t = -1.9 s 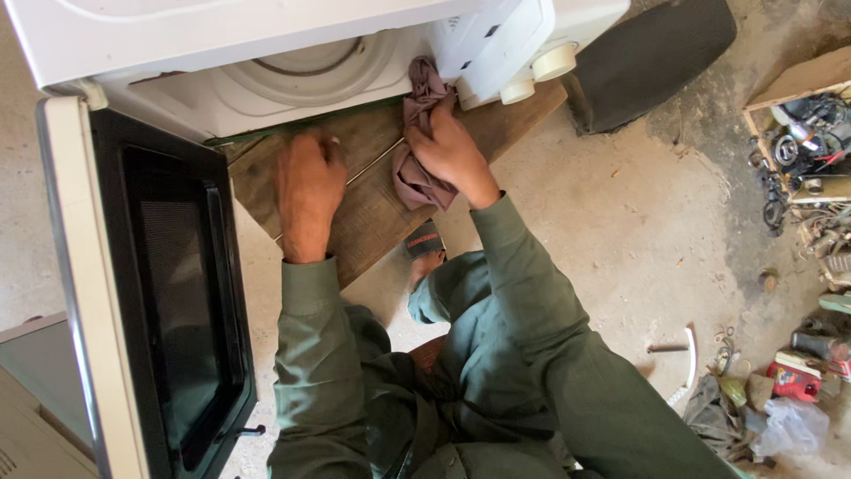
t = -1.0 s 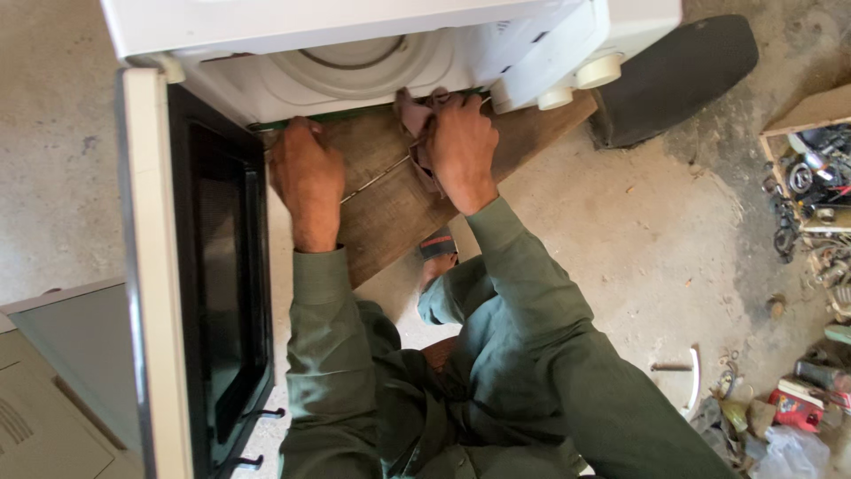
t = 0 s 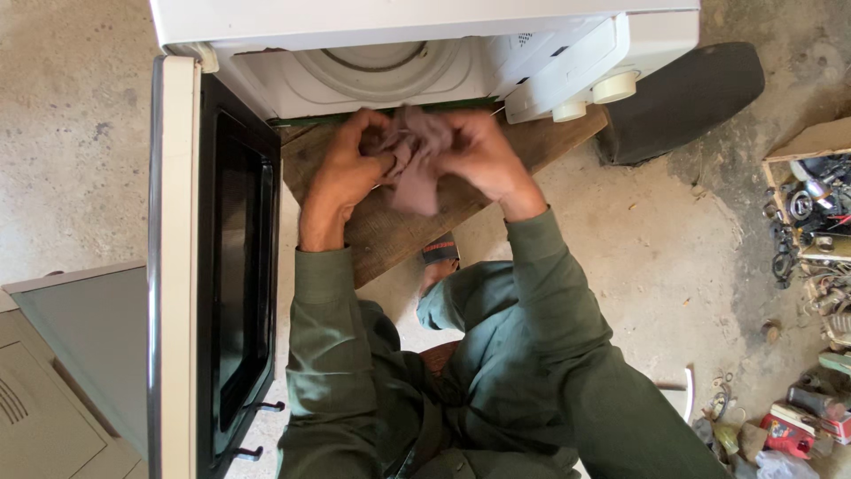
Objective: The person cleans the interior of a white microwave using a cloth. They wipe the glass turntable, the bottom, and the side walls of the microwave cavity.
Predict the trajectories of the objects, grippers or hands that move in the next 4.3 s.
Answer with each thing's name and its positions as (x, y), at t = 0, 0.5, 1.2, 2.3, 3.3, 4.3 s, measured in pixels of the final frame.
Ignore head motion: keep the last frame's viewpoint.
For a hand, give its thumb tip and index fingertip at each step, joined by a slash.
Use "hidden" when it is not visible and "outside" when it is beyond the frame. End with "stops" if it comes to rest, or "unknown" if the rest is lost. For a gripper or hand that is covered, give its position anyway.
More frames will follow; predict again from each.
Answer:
mauve cleaning cloth: (415, 156) (440, 136) (411, 92) hidden (302, 81) (303, 107)
left hand: (393, 160)/(392, 132) (416, 142)/(425, 123) (346, 141)/(340, 127) (338, 143)/(331, 133) (345, 134)/(335, 137) (338, 128)/(335, 126)
right hand: (431, 162)/(427, 149) (443, 119)/(436, 103) (422, 129)/(425, 91) (336, 16)/(342, 13) (316, 46)/(289, 37) (327, 84)/(311, 58)

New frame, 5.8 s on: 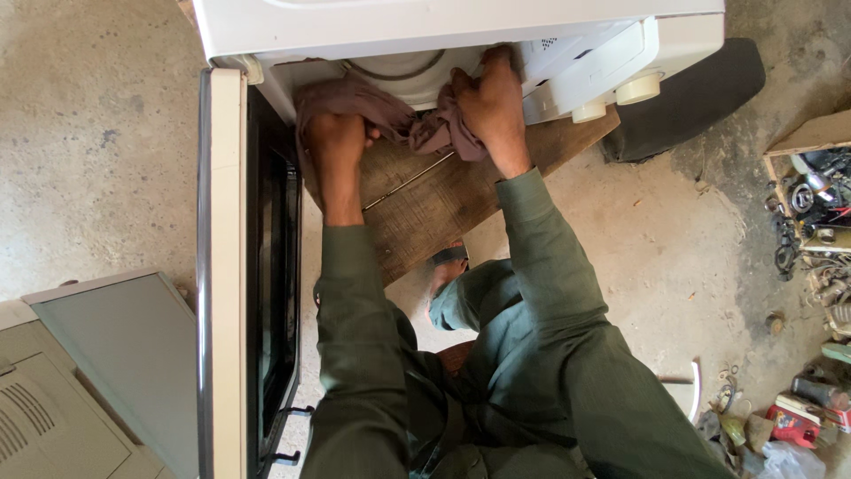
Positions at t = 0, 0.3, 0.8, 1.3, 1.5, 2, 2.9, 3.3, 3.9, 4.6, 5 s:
mauve cleaning cloth: (392, 117) (390, 115) (389, 116) (395, 116) (390, 115) (392, 131) (432, 168) (458, 121) (517, 69) (533, 65) (524, 73)
left hand: (357, 101)/(370, 104) (353, 96)/(366, 100) (366, 99)/(378, 106) (369, 104)/(381, 112) (357, 101)/(369, 108) (360, 101)/(371, 109) (425, 157)/(432, 150) (456, 141)/(470, 94) (518, 71)/(515, 49) (519, 98)/(546, 40) (527, 92)/(541, 61)
right hand: (457, 72)/(484, 59) (458, 62)/(473, 42) (463, 53)/(463, 51) (463, 30)/(462, 28) (463, 31)/(462, 32) (418, 100)/(424, 58) (434, 141)/(428, 127) (531, 112)/(480, 85) (670, 96)/(644, 66) (668, 95)/(634, 66) (663, 94)/(632, 67)

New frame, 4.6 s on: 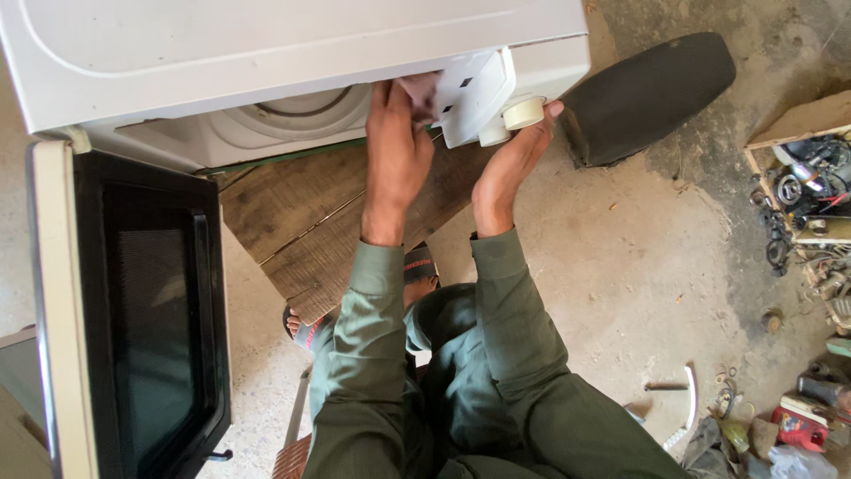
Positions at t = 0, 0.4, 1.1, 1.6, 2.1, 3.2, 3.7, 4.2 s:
mauve cleaning cloth: (419, 96) (414, 103) (430, 112) (434, 100) (430, 92) (413, 119) (444, 117) (460, 96)
left hand: (413, 129)/(425, 71) (422, 121)/(427, 91) (427, 126)/(423, 100) (450, 100)/(436, 115) (438, 96)/(454, 71) (425, 144)/(422, 115) (438, 150)/(419, 105) (466, 116)/(469, 95)

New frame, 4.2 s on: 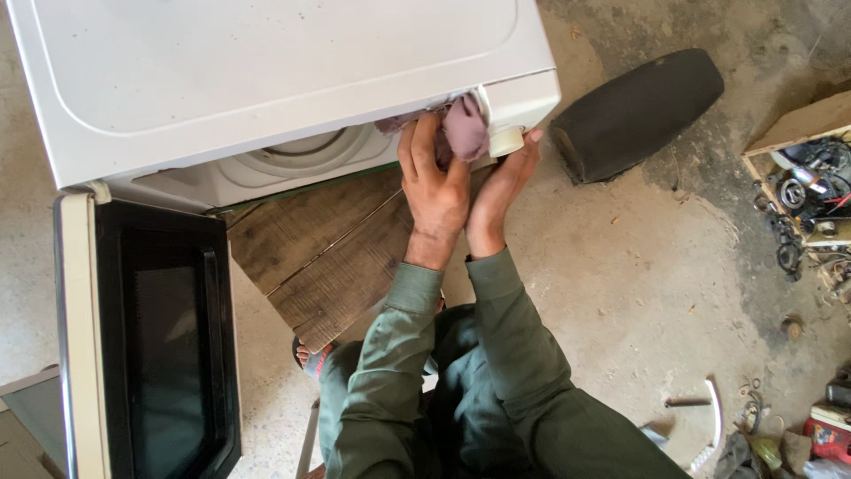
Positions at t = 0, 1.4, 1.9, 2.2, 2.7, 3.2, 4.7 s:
mauve cleaning cloth: (456, 129) (469, 131) (463, 151) (470, 138) (466, 142) (476, 140) (439, 175)
left hand: (463, 146)/(464, 128) (485, 155)/(479, 109) (474, 182)/(473, 139) (482, 179)/(477, 124) (484, 172)/(476, 125) (493, 173)/(479, 114) (459, 196)/(454, 171)
right hand: (539, 140)/(518, 115) (517, 150)/(508, 125) (464, 167)/(538, 142) (469, 158)/(527, 141) (472, 155)/(533, 138) (470, 147)/(525, 137) (544, 141)/(522, 124)

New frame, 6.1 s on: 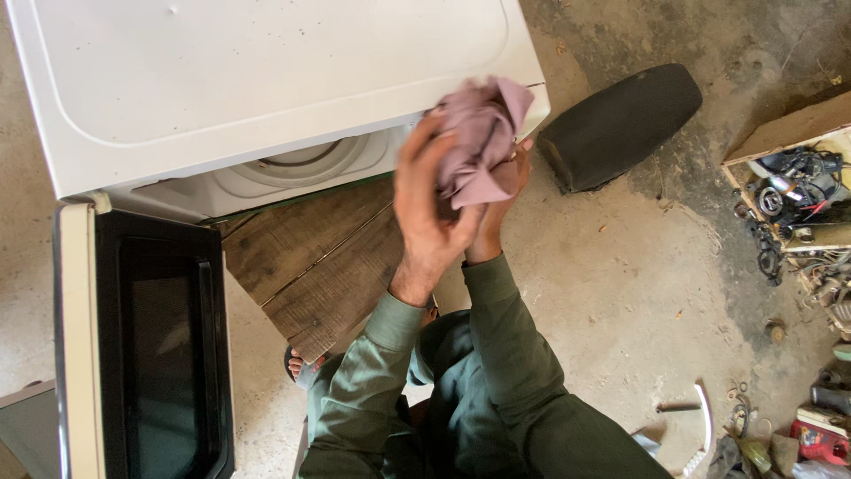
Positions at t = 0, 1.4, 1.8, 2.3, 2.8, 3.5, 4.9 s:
mauve cleaning cloth: (480, 140) (434, 179) (391, 190) (364, 184) (357, 186) (348, 202) (331, 198)
left hand: (486, 179)/(451, 135) (423, 210)/(423, 164) (385, 200)/(374, 175) (337, 193)/(370, 174) (354, 212)/(341, 174) (338, 206)/(333, 177) (308, 208)/(296, 179)
right hand: (519, 145)/(497, 121) (525, 144)/(508, 121) (409, 206)/(443, 187) (363, 179)/(371, 158) (376, 185)/(368, 167) (338, 216)/(347, 176) (379, 188)/(379, 195)

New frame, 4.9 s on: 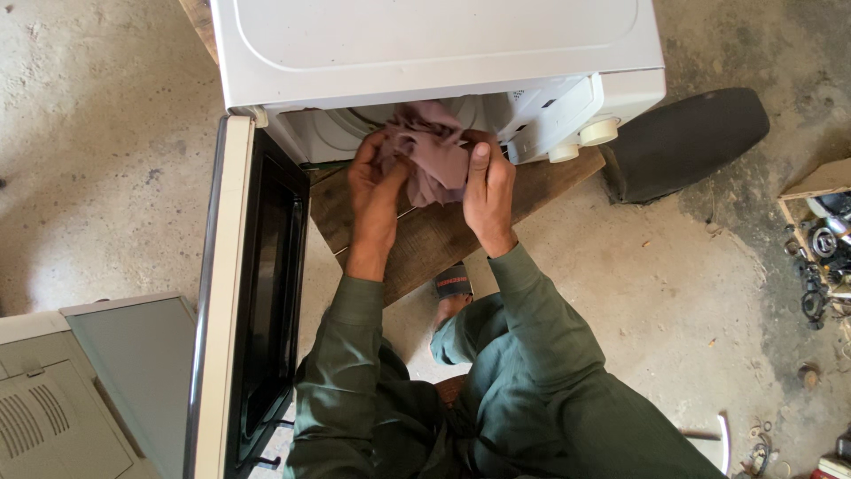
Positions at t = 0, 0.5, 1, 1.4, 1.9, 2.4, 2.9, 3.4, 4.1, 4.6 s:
mauve cleaning cloth: (428, 153) (415, 184) (451, 168) (449, 152) (501, 136) (459, 89) (240, 94) (444, 72) (428, 79) (602, 51)
left hand: (406, 160)/(400, 131) (379, 176)/(394, 161) (445, 184)/(445, 144) (439, 158)/(439, 145) (403, 138)/(407, 109) (323, 141)/(338, 97) (313, 153)/(342, 105) (319, 136)/(336, 93) (312, 140)/(326, 103) (322, 134)/(344, 97)
right hand: (481, 146)/(468, 158) (463, 147)/(448, 171) (446, 145)/(442, 133) (461, 148)/(454, 120) (495, 145)/(496, 131) (468, 92)/(450, 77) (249, 105)/(236, 106) (448, 84)/(432, 85) (450, 93)/(427, 89) (594, 54)/(585, 42)

